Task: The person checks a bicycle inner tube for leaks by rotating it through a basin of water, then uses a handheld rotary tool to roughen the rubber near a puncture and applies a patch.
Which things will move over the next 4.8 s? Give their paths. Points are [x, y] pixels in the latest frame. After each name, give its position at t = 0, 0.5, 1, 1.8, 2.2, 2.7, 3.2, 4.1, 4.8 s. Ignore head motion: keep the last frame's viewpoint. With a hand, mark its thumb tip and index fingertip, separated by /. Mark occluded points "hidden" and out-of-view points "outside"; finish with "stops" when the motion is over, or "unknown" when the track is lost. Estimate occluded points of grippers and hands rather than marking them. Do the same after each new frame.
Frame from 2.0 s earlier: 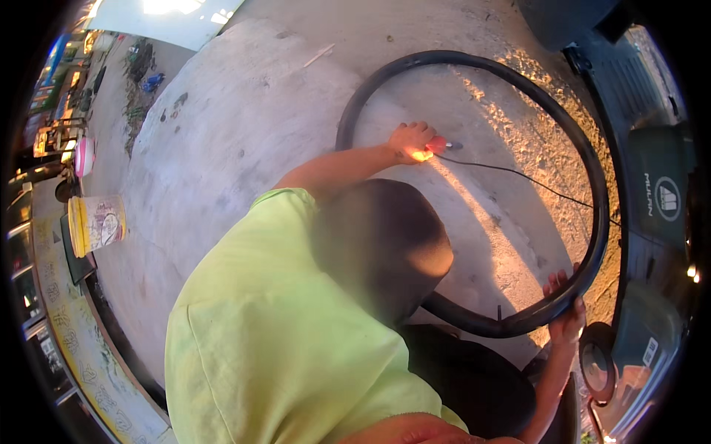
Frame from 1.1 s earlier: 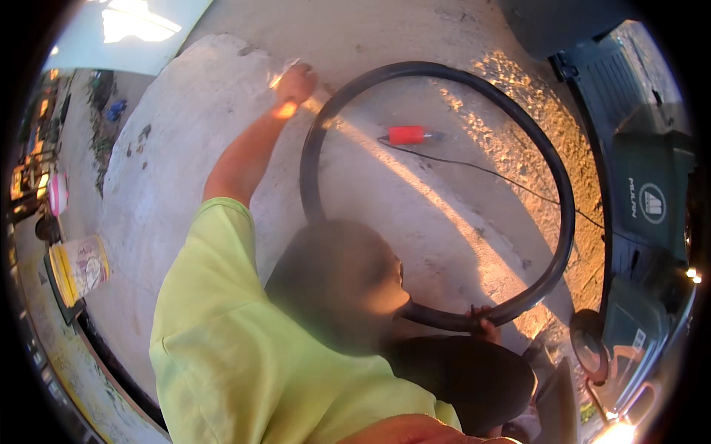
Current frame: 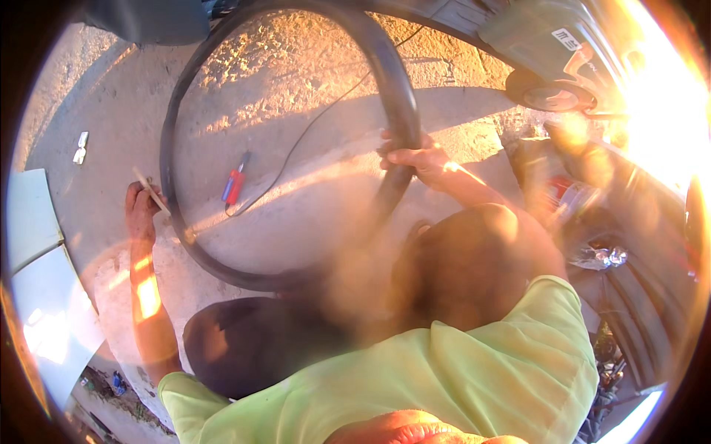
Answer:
black bicycle inner tube: [398, 94] [379, 104] [406, 98] [410, 86] [423, 90] [424, 93] [422, 94] [411, 95] [407, 94]
thin wooden stick: [151, 191] [325, 108] [392, 125] [403, 157] [415, 143] [428, 148] [434, 148] [420, 151] [416, 153]
left hand: [146, 191]/[150, 184] [319, 118]/[311, 135] [377, 128]/[364, 150] [386, 156]/[362, 173] [397, 146]/[379, 159] [406, 153]/[403, 153] [397, 159]/[409, 158] [391, 162]/[391, 167] [392, 160]/[391, 167]
right hand: [389, 156]/[383, 135] [376, 164]/[368, 144] [403, 159]/[390, 140] [402, 140]/[386, 120] [417, 141]/[397, 118] [415, 143]/[396, 123] [412, 144]/[393, 124] [400, 147]/[388, 131] [399, 149]/[387, 132]

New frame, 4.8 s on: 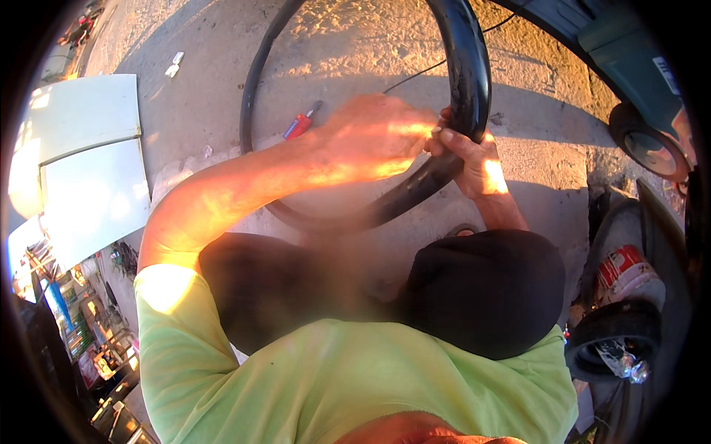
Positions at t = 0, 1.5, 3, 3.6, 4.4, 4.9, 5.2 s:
left hand: [419, 136]/[420, 145] [414, 139]/[417, 146] [414, 143]/[419, 149] [414, 140]/[420, 148] [411, 142]/[414, 148] [411, 145]/[413, 146] [412, 151]/[420, 147]

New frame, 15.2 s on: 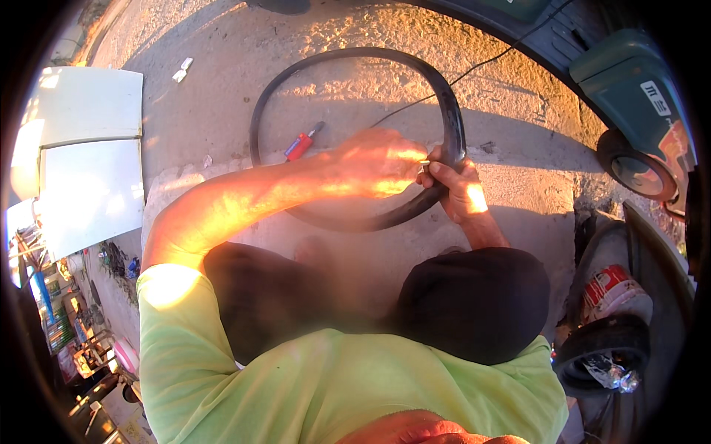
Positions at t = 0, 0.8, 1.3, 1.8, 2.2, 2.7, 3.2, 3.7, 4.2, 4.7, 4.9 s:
left hand: [414, 172]/[408, 174] [418, 175]/[413, 178] [424, 176]/[415, 182] [424, 176]/[415, 181] [429, 177]/[414, 180] [416, 168]/[405, 173] stops

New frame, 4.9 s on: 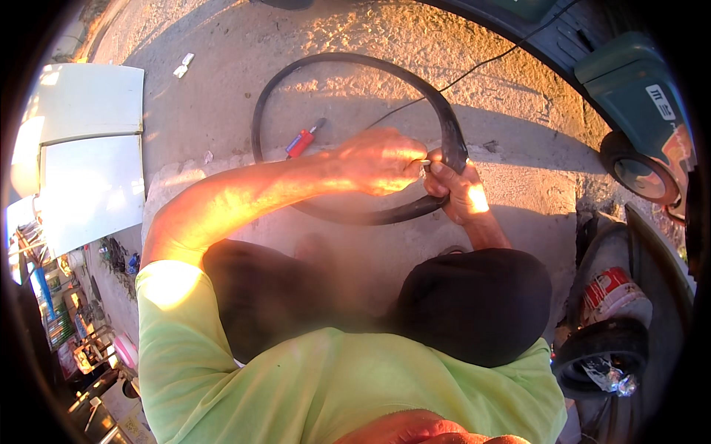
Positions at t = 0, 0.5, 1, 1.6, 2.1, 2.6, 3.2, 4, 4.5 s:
black bicycle inner tube: [449, 121] [448, 122] [426, 128] [426, 127] [422, 129] [424, 122] [418, 116] [445, 105] [455, 110]
red corded rotary tool: [302, 141] [302, 141] [302, 141] [302, 141] [302, 141] [302, 141] [310, 138] [304, 141] [336, 153]
thin wooden stick: [422, 162] [416, 161] [407, 145] [410, 173] [360, 187] [331, 165] [331, 165] hidden hidden
left hand: [416, 169]/[405, 173] [412, 167]/[402, 171] [419, 146]/[411, 160] [410, 186]/[416, 177] [353, 187]/[360, 163] [288, 151]/[286, 143] [314, 145]/[304, 136] [327, 154]/[322, 135] [319, 109]/[356, 145]
right hand: [434, 163]/[433, 161] [431, 164]/[430, 160] [403, 211]/[397, 187] [425, 150]/[421, 141] [421, 168]/[418, 139] [426, 160]/[426, 145] [414, 160]/[411, 125] [444, 154]/[430, 112] [454, 160]/[435, 109]

